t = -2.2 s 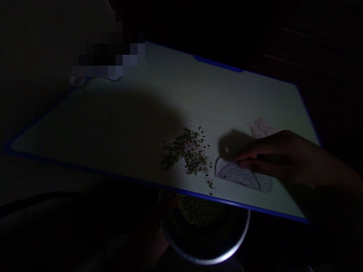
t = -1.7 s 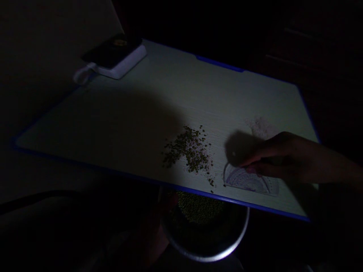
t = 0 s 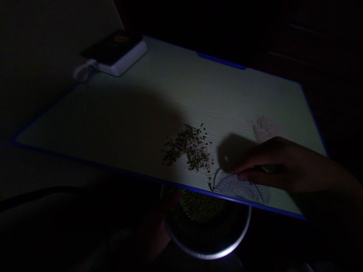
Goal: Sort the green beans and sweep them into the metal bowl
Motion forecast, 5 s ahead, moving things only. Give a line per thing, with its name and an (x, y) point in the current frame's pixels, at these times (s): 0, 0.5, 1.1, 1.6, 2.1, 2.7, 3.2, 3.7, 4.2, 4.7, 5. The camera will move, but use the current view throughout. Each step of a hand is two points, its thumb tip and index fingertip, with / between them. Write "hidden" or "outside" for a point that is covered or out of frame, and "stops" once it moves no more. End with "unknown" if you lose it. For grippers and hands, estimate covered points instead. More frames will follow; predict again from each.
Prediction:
clear plastic protractor: (239, 189) (237, 187) (236, 181) (233, 184) (231, 185) (232, 182) (233, 186) (234, 186) (229, 184) (239, 181) (237, 166)
right hand: (245, 183)/(231, 179) (240, 181)/(228, 179) (239, 174)/(228, 171) (234, 175)/(223, 174) (234, 177)/(222, 175) (237, 174)/(225, 173) (237, 177)/(227, 175) (237, 179)/(226, 177) (235, 175)/(223, 173) (246, 170)/(236, 169) (242, 153)/(238, 155)

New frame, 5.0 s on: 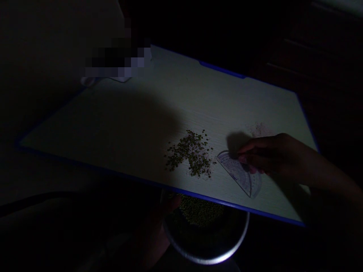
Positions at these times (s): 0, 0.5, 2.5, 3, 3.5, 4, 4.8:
clear plastic protractor: (237, 172) (239, 168) (232, 138) (206, 118) (219, 142) (230, 157) (240, 165)
metal bowl: (205, 221) (204, 222) hidden hidden (192, 217) (197, 222) (195, 220)
left hand: (179, 192)/(182, 188) (177, 194)/(178, 181) unknown
right hand: (241, 160)/(238, 161) (248, 155)/(245, 158) (234, 127)/(229, 128) (201, 111)/(199, 102) (219, 132)/(213, 131) (237, 148)/(229, 150) (255, 161)/(245, 161)

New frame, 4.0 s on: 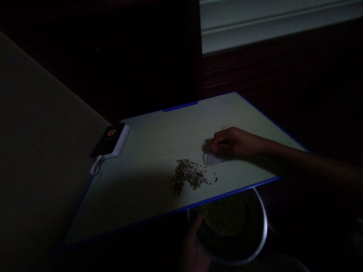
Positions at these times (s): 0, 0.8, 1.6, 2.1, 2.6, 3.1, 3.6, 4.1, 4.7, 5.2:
clear plastic protractor: (214, 159) (224, 160) (221, 159) (225, 163) (218, 170) (216, 175) (213, 183) (217, 191) (221, 176) (220, 178)
left hand: (203, 213)/(203, 210) (200, 220)/(198, 212) (195, 222)/(193, 213) (200, 218)/(193, 213) (198, 219)/(195, 211) (197, 217)/(189, 208) (197, 215)/(192, 208) (195, 215)/(195, 209) (193, 214)/(194, 206) (189, 218)/(193, 212)
right hand: (214, 150)/(212, 155) (229, 151)/(226, 155) (223, 148)/(220, 153) (227, 155)/(225, 159) (221, 162)/(217, 166) (218, 166)/(217, 172) (216, 174)/(211, 179) (223, 186)/(218, 191) (226, 165)/(224, 169) (227, 169)/(225, 175)

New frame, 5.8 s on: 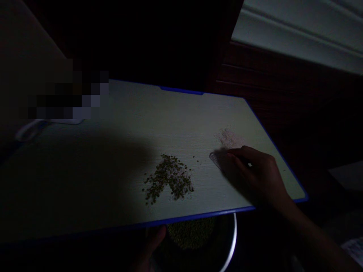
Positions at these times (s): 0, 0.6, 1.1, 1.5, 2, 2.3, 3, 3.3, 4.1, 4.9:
clear plastic protractor: (220, 162) (220, 154) (186, 132) (193, 144) (212, 175) (218, 186) (226, 190) (225, 193) (214, 198) (220, 186)
metal bowl: (192, 243) hidden hidden hidden (190, 245) (197, 243) (209, 244) (210, 244) (205, 243) (198, 245)
right hand: (233, 157)/(226, 157) (231, 154)/(224, 153) (197, 123)/(190, 126) (197, 136)/(191, 142) (208, 164)/(203, 170) (210, 176)/(207, 182) (223, 183)/(218, 186) (221, 185)/(217, 189) (211, 190)/(206, 192) (216, 176)/(213, 176)

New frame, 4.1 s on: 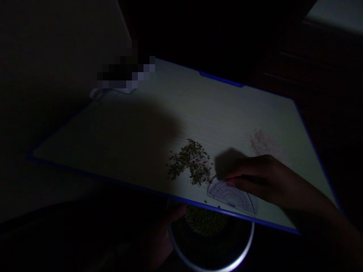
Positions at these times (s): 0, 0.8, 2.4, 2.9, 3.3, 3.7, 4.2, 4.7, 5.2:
clear plastic protractor: (231, 196) (240, 187) (238, 153) (241, 140) (230, 138) (225, 156) (243, 168) (251, 184) (251, 196)
metal bowl: (210, 233) (203, 231) hidden hidden (201, 225) (200, 226) (203, 228) (202, 231) (202, 233)
left hand: (183, 203)/(183, 199) (176, 196)/(176, 181) unknown
right hand: (230, 187)/(223, 187) (238, 175)/(234, 174) (252, 142)/(247, 145) (250, 130)/(241, 129) (239, 133)/(234, 134) (226, 148)/(219, 150) (248, 165)/(241, 168) (250, 176)/(241, 179) (248, 189)/(239, 193)

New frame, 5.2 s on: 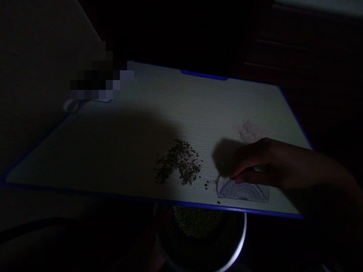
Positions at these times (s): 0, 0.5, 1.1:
left hand: (163, 198)/(173, 188) (161, 197)/(171, 188) (168, 207)/(170, 190)

